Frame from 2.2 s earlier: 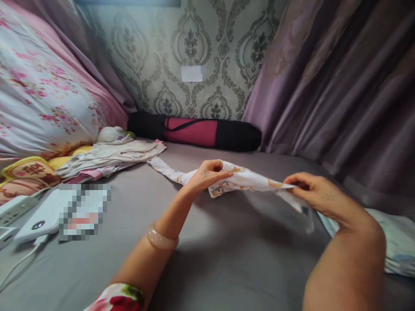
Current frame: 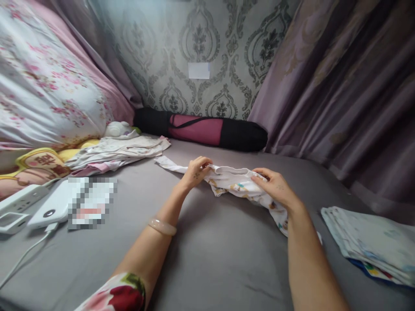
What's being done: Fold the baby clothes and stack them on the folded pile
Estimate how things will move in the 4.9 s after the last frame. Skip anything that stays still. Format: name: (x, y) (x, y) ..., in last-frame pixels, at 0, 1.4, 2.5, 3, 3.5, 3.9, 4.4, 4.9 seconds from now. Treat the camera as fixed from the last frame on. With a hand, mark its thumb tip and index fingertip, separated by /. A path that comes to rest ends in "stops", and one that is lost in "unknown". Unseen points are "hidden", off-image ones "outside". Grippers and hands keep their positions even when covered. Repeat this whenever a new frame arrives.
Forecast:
white lion-print baby shirt: (237, 185) (223, 177) (239, 161) (233, 144) (231, 162) (228, 176) (225, 181) (232, 158)
left hand: (209, 167)/(213, 166) (203, 124)/(197, 126) (213, 103)/(209, 106) unknown
right hand: (253, 177)/(251, 173) (286, 147)/(275, 147) (270, 112)/(266, 118) (276, 114)/(276, 122) (270, 156)/(269, 158) (278, 158)/(270, 158) (279, 139)/(271, 144) (278, 120)/(273, 124)

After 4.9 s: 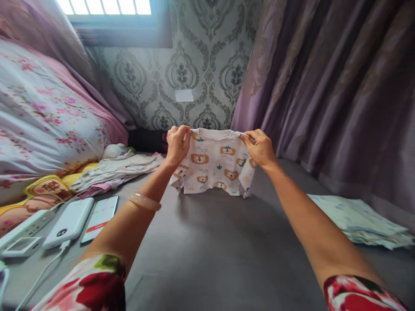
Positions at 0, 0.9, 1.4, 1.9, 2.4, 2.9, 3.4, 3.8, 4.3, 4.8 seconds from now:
white lion-print baby shirt: (215, 164) (209, 224) (209, 219) (208, 208) (207, 208) (208, 207) (210, 203) (203, 202) stops
left hand: (191, 132)/(191, 133) (187, 170)/(188, 170) (191, 177)/(190, 178) (193, 171)/(192, 173) (197, 173)/(198, 173) (202, 180)/(201, 174) (205, 180)/(204, 175) (228, 189)/(229, 186) stops
right hand: (241, 135)/(241, 137) (233, 174)/(233, 176) (227, 181)/(229, 182) (225, 176)/(227, 178) (220, 174)/(219, 173) (219, 173)/(220, 173) (246, 188)/(251, 192) (256, 199)/(252, 194) (257, 193)/(254, 196) (258, 208)/(257, 202)

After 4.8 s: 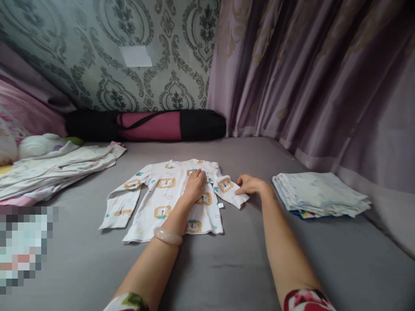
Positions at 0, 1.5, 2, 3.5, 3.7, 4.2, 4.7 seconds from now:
white lion-print baby shirt: (175, 197) (178, 193) (179, 193) (185, 195) (185, 195) (179, 196) (180, 196)
left hand: (203, 179)/(205, 174) (216, 175)/(212, 166) (216, 176)/(212, 166) (198, 180)/(198, 171) (182, 187)/(185, 179) (226, 240)/(221, 232) (225, 225)/(226, 228)
right hand: (237, 194)/(237, 187) (263, 169)/(258, 161) (255, 170)/(256, 163) (227, 167)/(228, 160) (211, 171)/(213, 164) (216, 181)/(213, 180) (220, 179)/(216, 179)

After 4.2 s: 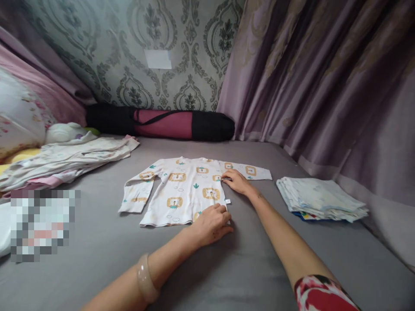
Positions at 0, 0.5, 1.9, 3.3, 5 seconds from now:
white lion-print baby shirt: (190, 190) (190, 190) (191, 189) (192, 187) (198, 187)
left hand: (234, 231)/(229, 225) (233, 218)/(233, 222) (248, 263)/(248, 234) (130, 185)/(124, 186) unknown
right hand: (223, 179)/(221, 178) (228, 178)/(223, 178) (198, 169)/(201, 162) (195, 232)/(172, 237) (167, 169)/(170, 162)

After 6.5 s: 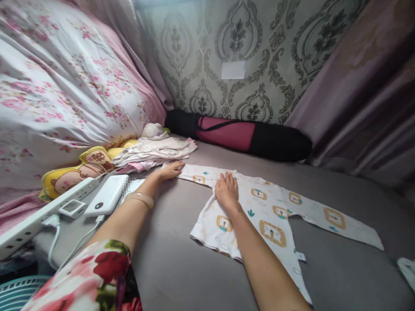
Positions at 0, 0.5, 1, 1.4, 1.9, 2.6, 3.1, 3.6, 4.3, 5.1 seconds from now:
white lion-print baby shirt: (249, 214) (248, 215) (245, 214) (244, 209) (245, 209) (242, 210) (244, 210) (245, 213) (247, 223) (248, 219)
left hand: (181, 172)/(185, 166) (195, 181)/(198, 182) (195, 180)/(198, 182) (194, 181)/(198, 185) (189, 177)/(189, 179) (186, 177)/(176, 169) (187, 176)/(176, 169) (186, 176)/(176, 170) (205, 187)/(210, 186) (204, 178)/(209, 180)
right hand: (219, 181)/(222, 174) (219, 181)/(222, 174) (218, 174)/(218, 174) (200, 166)/(201, 166) (196, 163)/(197, 165) (182, 161)/(183, 164) (201, 162)/(201, 162) (201, 173)/(201, 166) (186, 240)/(191, 232) (190, 241)/(188, 241)

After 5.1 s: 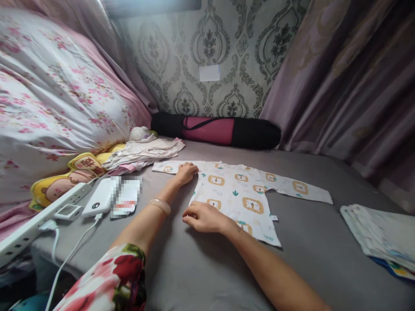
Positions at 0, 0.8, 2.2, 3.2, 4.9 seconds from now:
left hand: (193, 171)/(198, 172) (214, 186)/(212, 177) (215, 212)/(217, 198) (253, 212)/(251, 207) (260, 178)/(262, 178)
right hand: (185, 219)/(183, 221) (216, 190)/(222, 181) (229, 243)/(221, 219) (308, 173)/(301, 171) (317, 177)/(320, 178)

